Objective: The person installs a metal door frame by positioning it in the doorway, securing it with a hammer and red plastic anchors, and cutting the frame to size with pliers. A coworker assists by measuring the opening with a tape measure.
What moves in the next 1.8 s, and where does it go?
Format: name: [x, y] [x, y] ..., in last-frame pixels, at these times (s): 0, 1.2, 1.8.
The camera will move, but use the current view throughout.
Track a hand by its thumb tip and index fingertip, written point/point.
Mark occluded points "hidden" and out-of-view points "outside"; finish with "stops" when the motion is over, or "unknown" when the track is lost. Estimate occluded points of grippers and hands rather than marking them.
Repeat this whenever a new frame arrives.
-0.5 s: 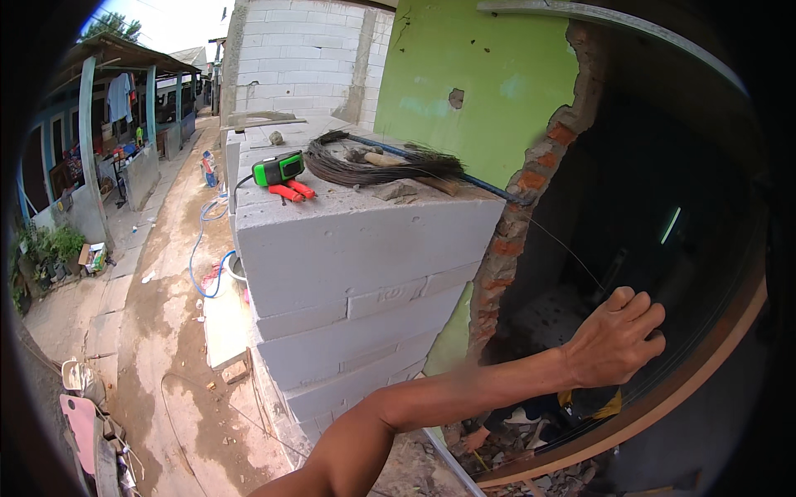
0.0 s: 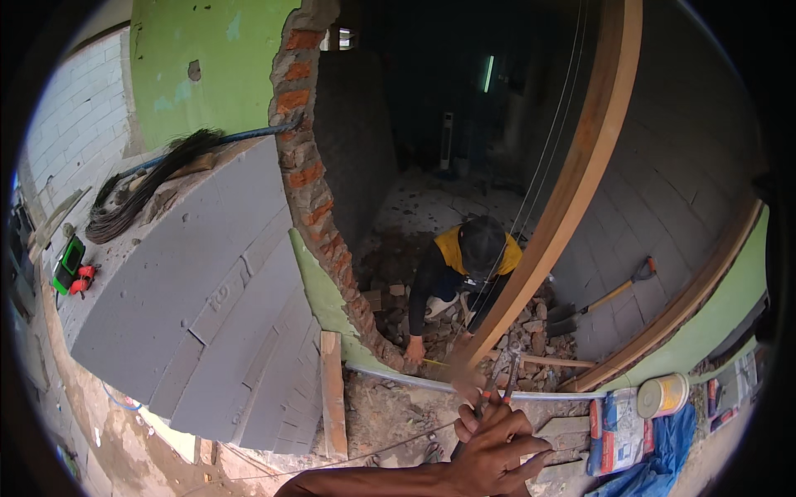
metal pliers with orange-black handles: [504, 376] [649, 481] [668, 464]
thin strand of tie wire: [404, 441] [605, 475] [629, 464]
left hand: [544, 455]/[546, 445] [571, 479]/[571, 478] [613, 458]/[609, 458]
right hand: [508, 399]/[483, 378] [643, 472]/[644, 465] [662, 454]/[660, 455]

